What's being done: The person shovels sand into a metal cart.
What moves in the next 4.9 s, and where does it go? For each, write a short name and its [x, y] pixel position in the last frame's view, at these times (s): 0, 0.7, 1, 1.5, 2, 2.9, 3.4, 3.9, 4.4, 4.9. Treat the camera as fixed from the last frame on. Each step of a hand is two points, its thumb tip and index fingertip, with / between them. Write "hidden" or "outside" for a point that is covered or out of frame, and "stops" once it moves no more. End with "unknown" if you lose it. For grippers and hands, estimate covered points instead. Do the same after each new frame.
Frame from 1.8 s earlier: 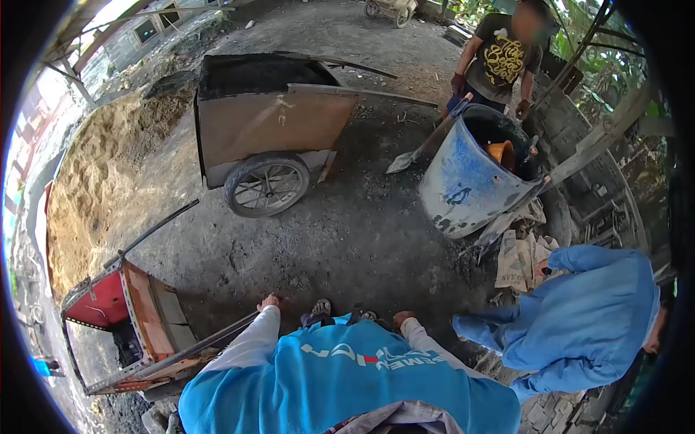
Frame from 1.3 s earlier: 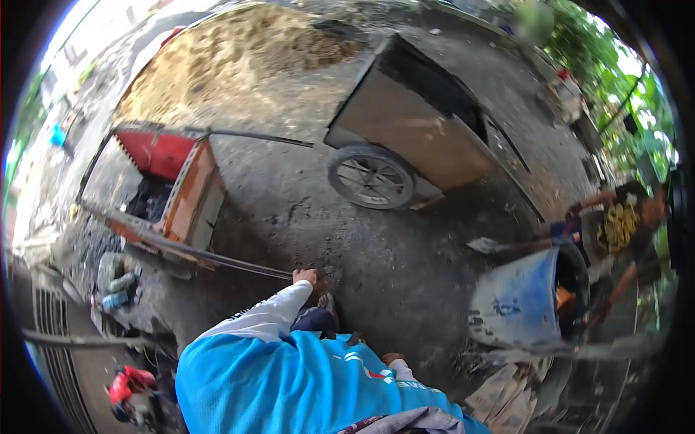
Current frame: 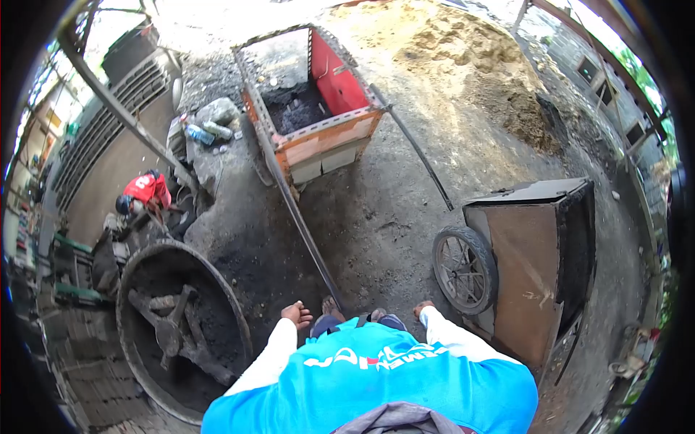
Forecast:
shovel with blue and orange grip: [480, 427] [480, 427] [480, 427] [480, 427] [481, 433] [470, 330] [410, 220] [371, 131] [302, 56] [290, 73]
left hand: [300, 301]/[304, 306] [314, 266]/[324, 275] [327, 259]/[330, 269] [347, 283]/[341, 287] [381, 347]/[372, 346] [444, 314]/[444, 330] [467, 227]/[463, 235] [383, 104]/[386, 111] [280, 160]/[277, 164] [294, 180]/[285, 194]
right hand: [414, 311]/[414, 309] [446, 216]/[454, 204] [419, 281]/[419, 280] outside outside [553, 403]/[548, 388] [523, 307]/[524, 301] [480, 175]/[479, 181] [322, 54]/[327, 51] [309, 65]/[309, 62]

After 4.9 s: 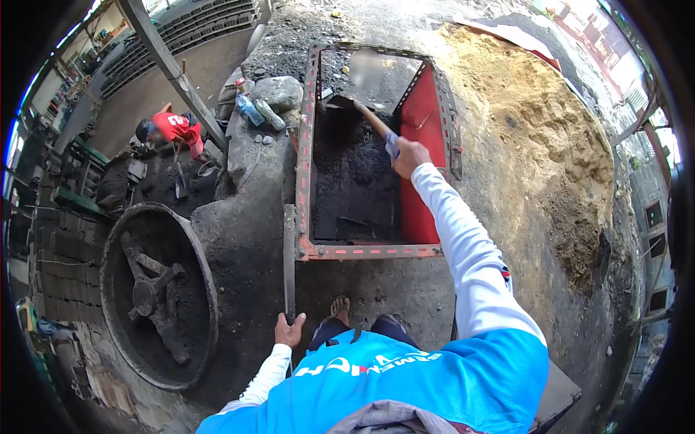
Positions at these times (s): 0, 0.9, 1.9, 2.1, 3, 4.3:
red metal cart: [369, 168] [369, 168] [369, 168] [369, 168] [372, 171] [363, 129]
shovel with blue and orange grip: [371, 119] [405, 110] [386, 175] [375, 200] [376, 225] [376, 225]
left hand: [303, 315]/[288, 317] [329, 230]/[324, 233] [402, 179]/[400, 183] [350, 217]/[347, 211] [287, 383]/[302, 393] [175, 237]/[177, 230]
right hand: [398, 155]/[400, 149] [453, 119]/[458, 116] [424, 228]/[427, 222] [395, 284]/[395, 271] [440, 358]/[442, 363] [350, 305]/[355, 303]

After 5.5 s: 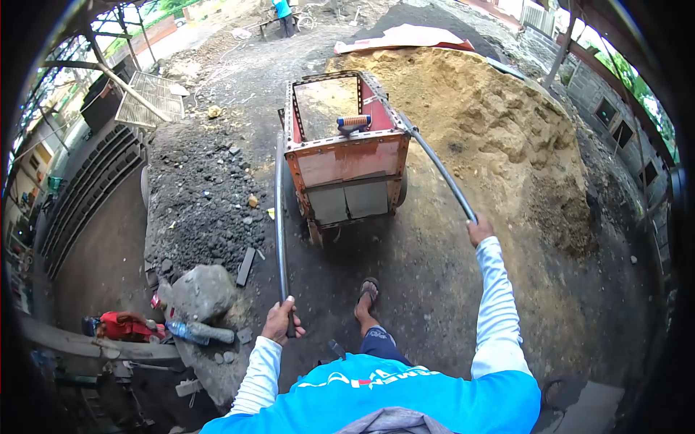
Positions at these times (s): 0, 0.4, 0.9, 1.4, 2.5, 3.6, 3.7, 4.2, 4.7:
red metal cart: [345, 154] [329, 89] [298, 63] [284, 45] [278, 30] [286, 24] [285, 23] [278, 23] [278, 25]
left hand: [290, 297]/[292, 308] [316, 149]/[316, 158] [287, 92]/[286, 95] [262, 66]/[258, 68] [240, 41]/[239, 43] [257, 33]/[257, 35] [257, 32]/[257, 34] [254, 29]/[255, 30] [251, 37]/[251, 38]
right hand: [466, 219]/[471, 214] [423, 99]/[427, 101] [365, 61]/[369, 62] [320, 40]/[321, 41] [279, 29]/[280, 30] [281, 26]/[281, 27] [280, 25]/[281, 26] [274, 26]/[274, 27] [271, 33]/[273, 33]

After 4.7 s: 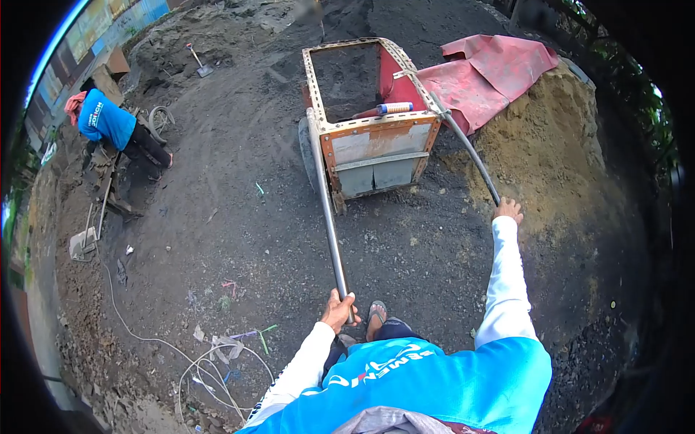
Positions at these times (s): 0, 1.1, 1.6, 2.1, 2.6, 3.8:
shovel with blue and orange grip: [380, 111] [380, 111] [371, 132] [368, 76] outside [243, 86]
left hand: [354, 295]/[348, 295] [229, 347]/[234, 350] [217, 255]/[221, 258] [207, 217]/[210, 221] [211, 151]/[214, 155] [238, 66]/[238, 68]
right hand: [498, 208]/[503, 200] [360, 280]/[375, 269] [386, 153]/[390, 145] [355, 19]/[367, 15] outside [251, 33]/[252, 37]

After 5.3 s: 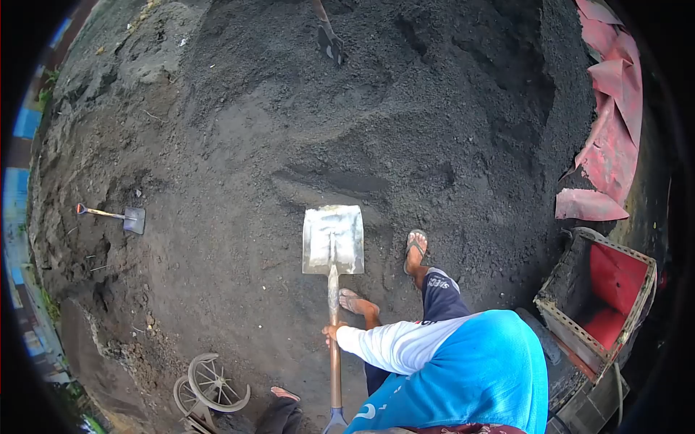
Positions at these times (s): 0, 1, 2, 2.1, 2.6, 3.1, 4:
shovel with blue and orange grip: [333, 309] [519, 293] [411, 258] [442, 265] [475, 306] [396, 291] [416, 333]
left hand: [301, 413]/[317, 419] [469, 324]/[456, 316] [314, 301]/[320, 313] [335, 296]/[340, 308] [370, 349]/[375, 353] [329, 346]/[340, 357] [331, 391]/[339, 400]
right hand: [321, 330]/[325, 332] [544, 266]/[538, 273] [412, 241]/[411, 246] [443, 249]/[442, 254] [476, 282]/[475, 285] [390, 273]/[391, 279] [407, 326]/[409, 329]

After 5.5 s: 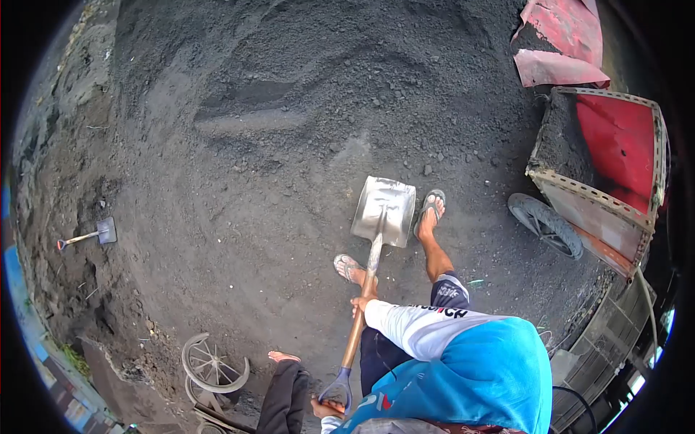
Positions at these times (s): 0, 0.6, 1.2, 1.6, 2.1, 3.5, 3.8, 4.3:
shovel with blue and orange grip: [367, 288] [396, 212] [488, 229] [376, 288] [470, 211] [300, 197] [385, 167] [336, 276]
left hand: [309, 396]/[323, 404] [350, 300]/[362, 307] [377, 318]/[381, 320] [317, 381]/[330, 384] [400, 303]/[414, 312] [264, 305]/[274, 308] [283, 254]/[292, 265] [324, 384]/[336, 390]
right hand: [350, 302]/[355, 303] [385, 193]/[387, 196] [492, 189]/[493, 197] [362, 295]/[364, 296] [461, 202]/[460, 207] [291, 188]/[297, 192] [405, 134]/[405, 147] [327, 287]/[334, 288]

